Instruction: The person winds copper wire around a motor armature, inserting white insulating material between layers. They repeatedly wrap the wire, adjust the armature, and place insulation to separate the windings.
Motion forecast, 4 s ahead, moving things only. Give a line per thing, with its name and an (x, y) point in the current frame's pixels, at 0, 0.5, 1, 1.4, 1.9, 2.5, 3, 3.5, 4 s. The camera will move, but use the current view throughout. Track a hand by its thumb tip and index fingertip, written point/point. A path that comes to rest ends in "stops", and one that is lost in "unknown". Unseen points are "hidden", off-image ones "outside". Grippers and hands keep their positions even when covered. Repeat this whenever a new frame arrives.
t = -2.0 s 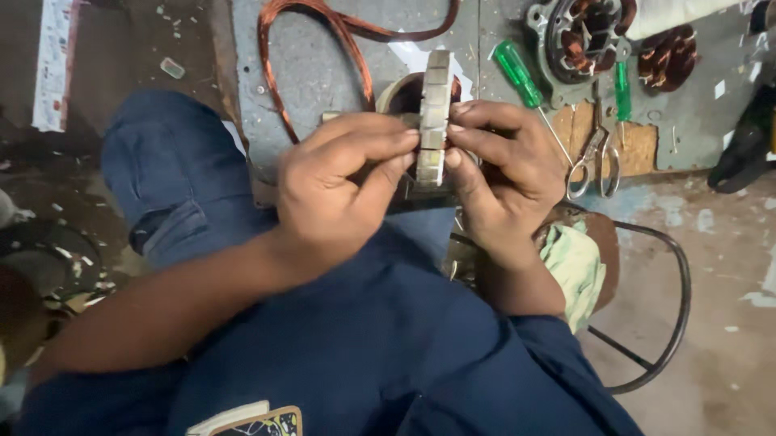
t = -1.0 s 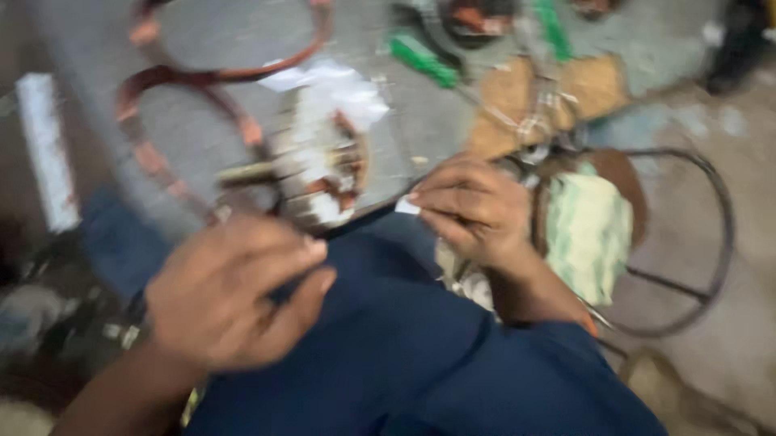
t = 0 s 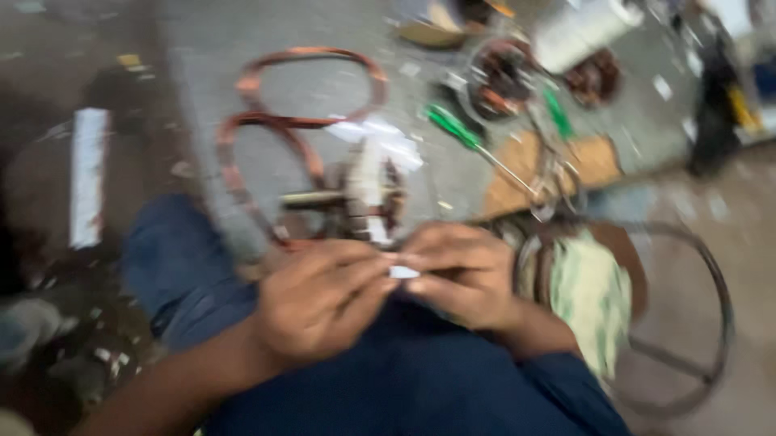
small white insulation piece: (403, 271) (419, 239) (397, 223) (394, 220) (380, 214) (388, 211) (387, 212) hidden hidden
left hand: (388, 281)/(383, 260) (367, 267)/(352, 241) (376, 253)/(349, 220) (372, 252)/(349, 217) (371, 253)/(348, 218) (371, 254)/(348, 216) (374, 257)/(352, 221) (306, 242)/(285, 230) (272, 211)/(247, 214)
right hand: (405, 283)/(402, 261) (419, 246)/(428, 232) (400, 228)/(409, 222) (397, 223)/(400, 223) (392, 221)/(385, 208) (399, 223)/(395, 213) (399, 219)/(397, 225) (396, 241)/(393, 189) (375, 239)/(369, 148)

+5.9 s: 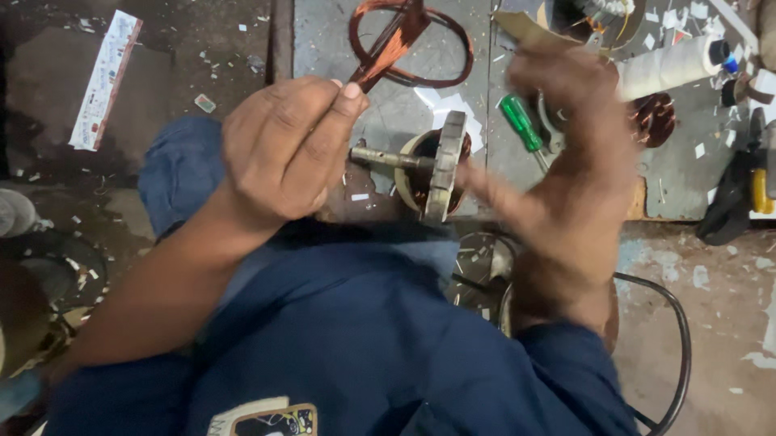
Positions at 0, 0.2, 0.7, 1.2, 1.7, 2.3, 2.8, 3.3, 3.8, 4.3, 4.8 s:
copper wire coil: (382, 58) (389, 60) (411, 88) (422, 122) (497, 104) (504, 100) (510, 105) (507, 110) (500, 129) (510, 148) (509, 161)
left hand: (356, 95)/(354, 83) (361, 100)/(346, 83) (336, 140)/(339, 118) (388, 191)/(395, 163) (403, 160)/(404, 138) (410, 150)/(406, 130) (414, 151)/(406, 136) (419, 146)/(411, 136) (421, 109)/(423, 90) (422, 122)/(427, 111) (413, 127)/(422, 111)

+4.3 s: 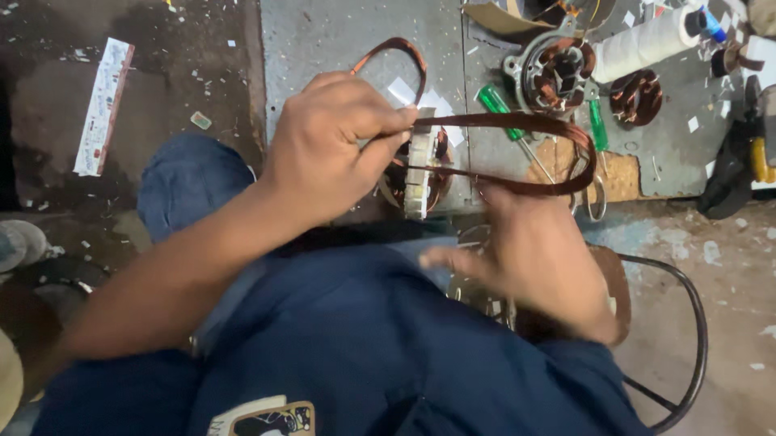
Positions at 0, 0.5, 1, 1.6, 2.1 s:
copper wire coil: (491, 153) (490, 164) (475, 166) (428, 165) (440, 177)
left hand: (402, 133)/(406, 123) (393, 139)/(400, 123) (401, 139)/(404, 136) (396, 150)/(400, 134) (397, 155)/(402, 133)
right hand: (426, 269)/(459, 176) (409, 219)/(438, 112) (567, 220)/(579, 99) (443, 157)/(439, 139) (452, 166)/(456, 155)

